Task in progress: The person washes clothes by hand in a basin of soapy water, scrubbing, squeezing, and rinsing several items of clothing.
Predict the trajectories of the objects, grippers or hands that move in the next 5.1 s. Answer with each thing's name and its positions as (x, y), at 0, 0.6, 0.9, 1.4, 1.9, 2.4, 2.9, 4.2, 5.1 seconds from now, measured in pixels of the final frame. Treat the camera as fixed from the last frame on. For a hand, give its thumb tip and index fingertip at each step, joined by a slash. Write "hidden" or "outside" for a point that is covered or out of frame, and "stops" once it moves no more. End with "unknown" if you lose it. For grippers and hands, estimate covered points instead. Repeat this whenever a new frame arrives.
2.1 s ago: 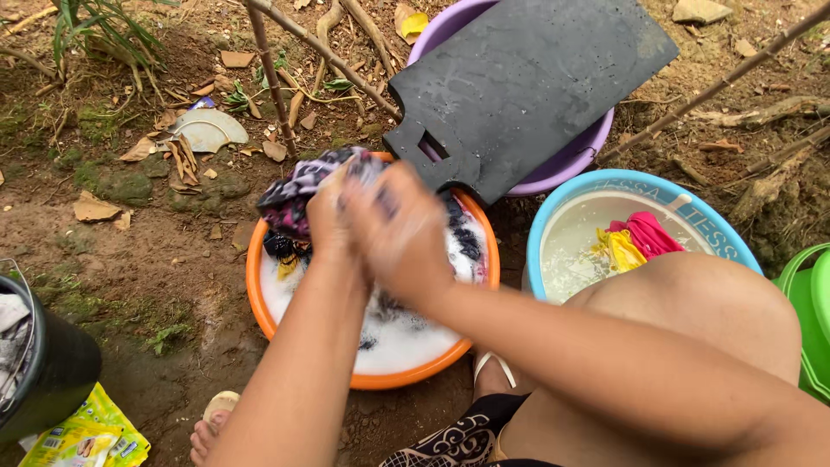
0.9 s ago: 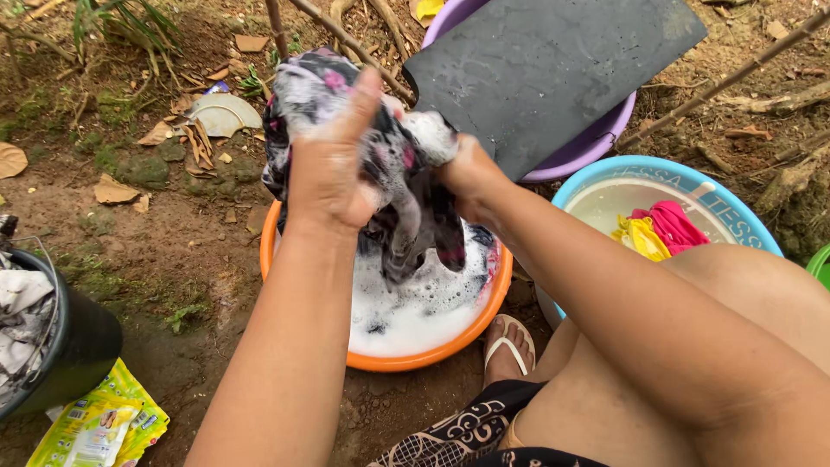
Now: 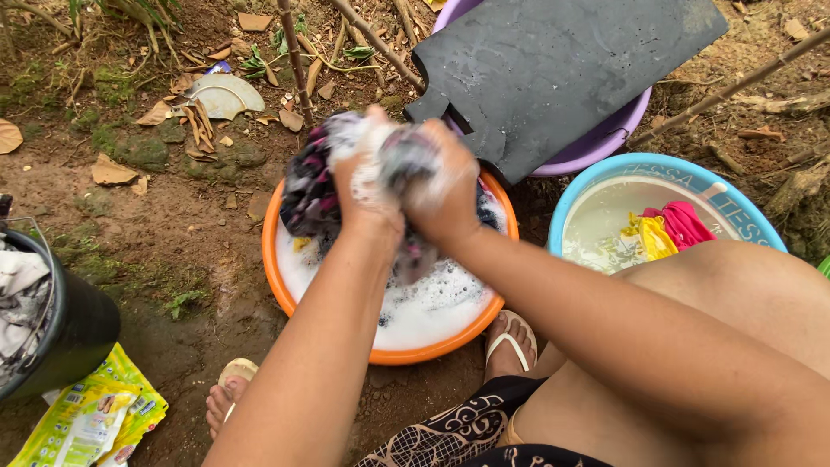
black garment with pink and lilac print: (363, 175) (392, 159) (381, 154) (373, 175) (369, 194) (439, 154) (392, 191) (427, 197) (394, 262)
left hand: (375, 109)/(382, 122) (402, 127)/(387, 90) (398, 110)/(391, 89) (398, 97)/(416, 117) (398, 133)/(411, 147) (399, 186)/(356, 179) (365, 165)/(366, 139) (384, 96)/(418, 118) (365, 298)/(375, 266)
right hand: (399, 159)/(400, 154) (431, 83)/(420, 81) (470, 98)/(402, 146) (385, 147)/(403, 149) (386, 182)/(412, 180) (524, 29)/(531, 23) (449, 142)/(459, 120) (431, 85)/(443, 121) (433, 297)/(404, 273)

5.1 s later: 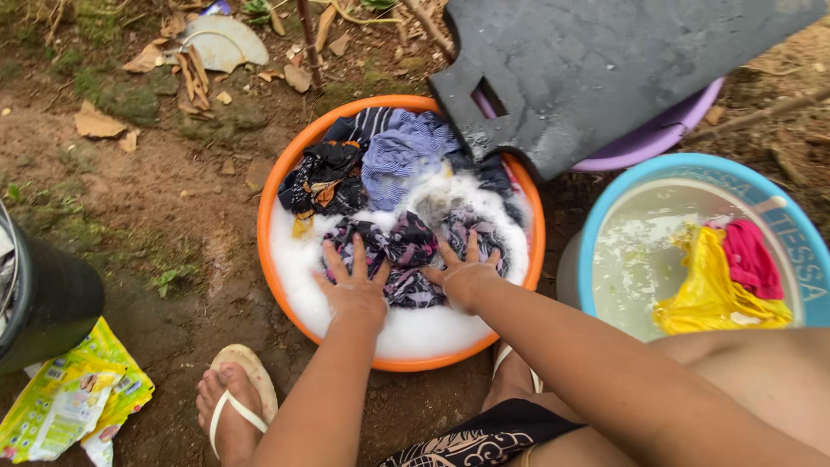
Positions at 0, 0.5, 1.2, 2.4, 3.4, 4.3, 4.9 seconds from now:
black garment with pink and lilac print: (410, 257) (405, 254) (398, 240) (448, 270) (448, 279) (465, 183) (448, 155)
left hand: (377, 295)/(389, 259) (380, 310)/(378, 290) (412, 268)/(381, 231) (422, 78)/(433, 92) (414, 135)/(441, 143) (483, 112)/(450, 89) (400, 78)/(404, 77)
right hand: (450, 300)/(420, 270) (459, 293)/(451, 282) (411, 227)/(398, 213) (440, 105)/(446, 142) (416, 157)/(441, 173) (483, 138)/(456, 64) (495, 61)/outside

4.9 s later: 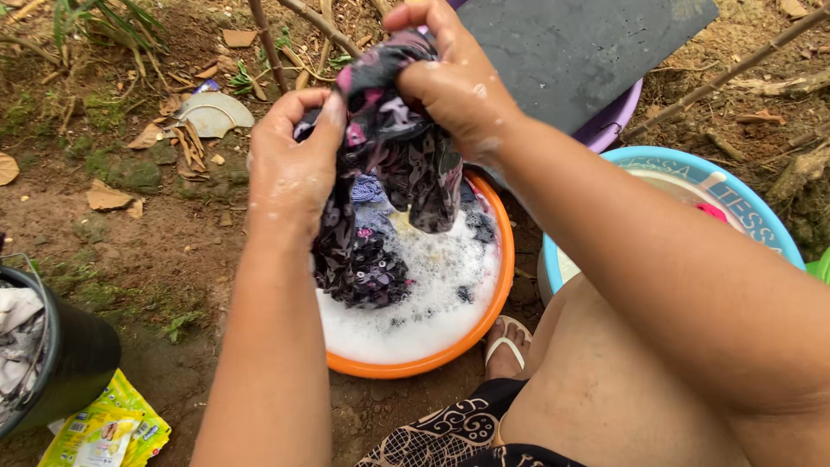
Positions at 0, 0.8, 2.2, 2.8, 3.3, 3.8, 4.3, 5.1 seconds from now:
black garment with pink and lilac print: (383, 162) (380, 219) (355, 175) (364, 242) (362, 246) (378, 249) (416, 159) (375, 200)
left hand: (335, 109)/(339, 108) (324, 106)/(345, 107) (282, 107)/(317, 98) (326, 139)/(346, 137) (339, 142)/(361, 142) (342, 142)/(365, 138) (411, 280)/(390, 249) (368, 123)/(362, 109)
right hand: (397, 83)/(386, 20) (330, 93)/(363, 118) (402, 81)/(370, 125) (304, 188)/(339, 168) (320, 193)/(339, 170) (327, 167)/(349, 164) outside (363, 245)/(352, 232)

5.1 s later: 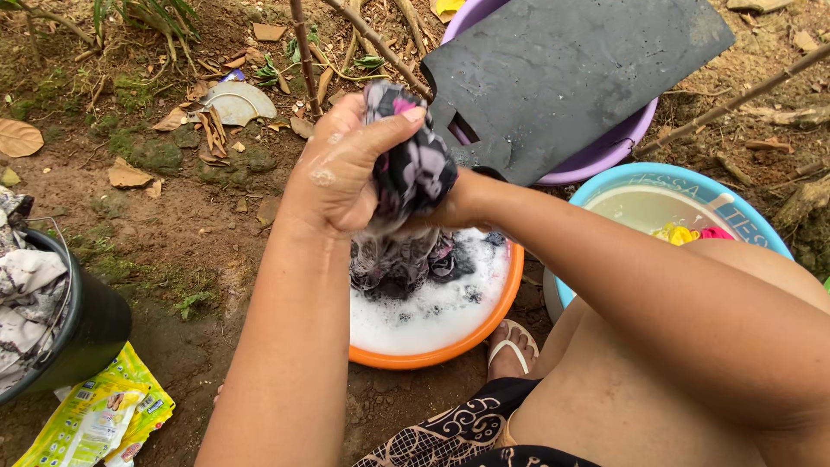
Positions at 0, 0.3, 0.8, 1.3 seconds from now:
black garment with pink and lilac print: (405, 188) (393, 162) (384, 170) (401, 164)
left hand: (414, 112)/(404, 100) (424, 206)/(396, 140) (364, 110)/(370, 105) (398, 124)/(395, 137)
right hand: (387, 232)/(375, 220) (412, 148)/(409, 152) (401, 204)/(405, 133) (420, 97)/(426, 91)

